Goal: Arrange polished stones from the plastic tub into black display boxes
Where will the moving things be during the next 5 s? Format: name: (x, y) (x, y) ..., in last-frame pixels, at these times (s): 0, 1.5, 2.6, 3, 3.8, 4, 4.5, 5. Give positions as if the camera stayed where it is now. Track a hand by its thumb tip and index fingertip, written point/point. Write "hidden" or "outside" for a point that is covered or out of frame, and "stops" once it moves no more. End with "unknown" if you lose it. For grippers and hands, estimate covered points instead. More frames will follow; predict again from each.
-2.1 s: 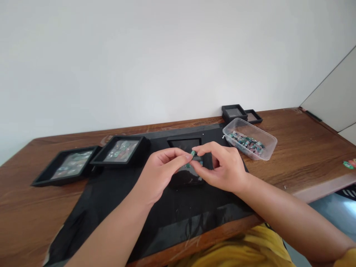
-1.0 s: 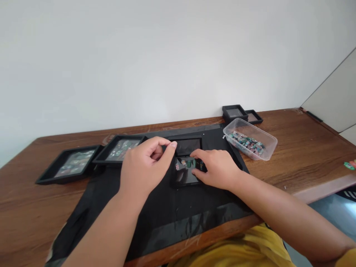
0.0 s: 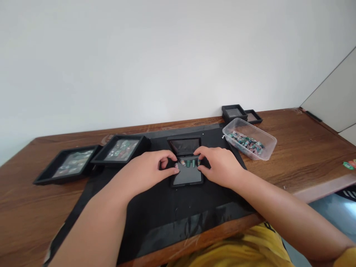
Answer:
dark green patterned stone: hidden hidden hidden hidden (187, 162) (188, 162) (185, 157) (180, 178)
left hand: (177, 167)/(174, 164) (177, 166)/(177, 163) (177, 171)/(174, 162) (181, 172)/(168, 173) (198, 165)/(197, 156) (194, 164)/(195, 154) (185, 162)/(187, 151) (179, 183)/(179, 175)
right hand: (201, 166)/(194, 155) (229, 127)/(228, 123) (243, 129)/(243, 122) (218, 127)/(225, 125) (188, 170)/(202, 154) (190, 165)/(202, 152) (193, 157)/(200, 150) (190, 155)/(202, 148)

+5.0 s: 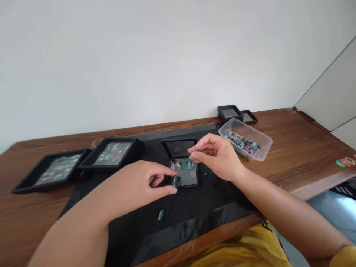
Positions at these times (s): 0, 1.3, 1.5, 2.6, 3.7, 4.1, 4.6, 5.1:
left hand: (174, 186)/(175, 177) (168, 180)/(167, 176) (167, 184)/(163, 181) (166, 181)/(159, 188) (170, 178)/(162, 185) (168, 173)/(160, 181) (172, 171)/(172, 169) (179, 169)/(177, 168)
right hand: (185, 158)/(198, 150) (182, 172)/(181, 171) (184, 171)/(179, 172) (179, 176)/(172, 178) (184, 181)/(173, 180) (187, 180)/(182, 181) (190, 177)/(184, 179) (200, 161)/(188, 161)

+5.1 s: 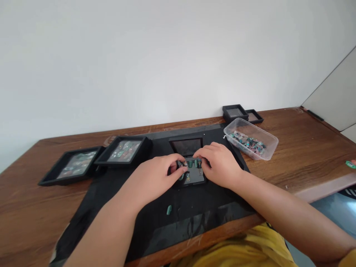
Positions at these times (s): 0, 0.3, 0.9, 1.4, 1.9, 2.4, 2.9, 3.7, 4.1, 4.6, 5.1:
small pale pink stone: hidden hidden (200, 172) (200, 170) (194, 163) (194, 164) (194, 164) (194, 159) (193, 159) hidden hidden
left hand: (185, 167)/(183, 166) (185, 167)/(184, 165) (178, 177)/(172, 174) (179, 170)/(171, 169) (192, 169)/(194, 161) (195, 168)/(197, 162) (192, 164)/(192, 164) (190, 163)/(195, 163) (187, 161)/(194, 162) (181, 162)/(199, 160) (183, 164)/(199, 155)
right hand: (205, 160)/(194, 160) (203, 160)/(194, 158) (206, 168)/(196, 169) (202, 172)/(193, 168) (196, 163)/(193, 153) (193, 164)/(194, 155) (192, 173)/(199, 160) (191, 164)/(194, 152) (192, 161)/(193, 150) (194, 156)/(198, 148) (195, 148)/(198, 151)

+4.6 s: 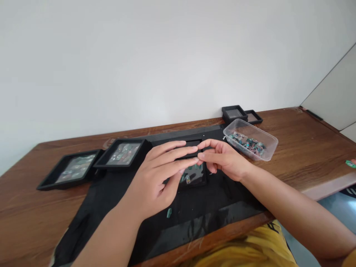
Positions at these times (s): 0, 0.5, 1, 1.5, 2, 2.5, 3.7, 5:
left hand: (181, 164)/(199, 161) (183, 166)/(199, 157) (182, 166)/(197, 149) (185, 170)/(197, 152) (190, 173)/(199, 158) (190, 171)/(197, 161) (193, 161)/(178, 178) (187, 164)/(191, 170)
right hand: (194, 158)/(198, 150) (195, 150)/(198, 153) (197, 146)/(196, 154) (195, 149)/(195, 156) (194, 150)/(197, 159) (193, 152)/(197, 163) (191, 167)/(187, 165) (190, 172)/(188, 170)

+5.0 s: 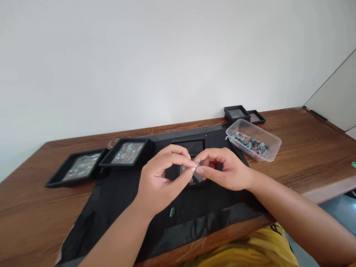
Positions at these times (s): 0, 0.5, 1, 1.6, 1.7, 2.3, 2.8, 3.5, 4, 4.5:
small pale pink stone: (195, 168) (197, 169) (195, 170) (195, 170) (195, 169) (193, 167) (193, 170) (194, 174) stops
left hand: (190, 164)/(194, 170) (191, 167)/(193, 177) (190, 167)/(191, 178) (190, 166)/(192, 167) (189, 165)/(191, 163) (188, 163)/(186, 150) (190, 164)/(190, 152) (193, 168)/(195, 161) (192, 169)/(194, 162) (190, 170)/(194, 165)
right hand: (193, 172)/(191, 170) (193, 177)/(190, 167) (192, 183)/(192, 173) (193, 174)/(193, 172) (192, 174)/(191, 167) (193, 169)/(188, 168) (193, 170)/(188, 171) (194, 176)/(193, 174) (194, 175)/(191, 177) (195, 174)/(194, 182)

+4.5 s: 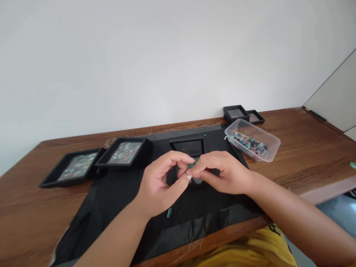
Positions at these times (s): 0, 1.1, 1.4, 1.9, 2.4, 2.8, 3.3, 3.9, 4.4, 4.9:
small brownish stone: hidden hidden hidden hidden hidden (210, 171) (198, 161) (198, 160) (195, 164) (194, 163)
left hand: (188, 170)/(192, 165) (189, 171)/(194, 166) (189, 169)/(192, 165) (187, 165)/(188, 162) (174, 159)/(175, 165) (176, 163)/(180, 168) (199, 169)/(200, 160) (199, 168)/(200, 159) (199, 167)/(195, 162) (198, 165)/(198, 158)
right hand: (193, 175)/(192, 183) (190, 180)/(190, 183) (190, 180)/(187, 178) (192, 176)/(186, 170) (212, 185)/(215, 179) (214, 170)/(217, 175) (194, 169)/(201, 168) (198, 160)/(200, 165) (194, 169)/(198, 167) (192, 169)/(200, 170)

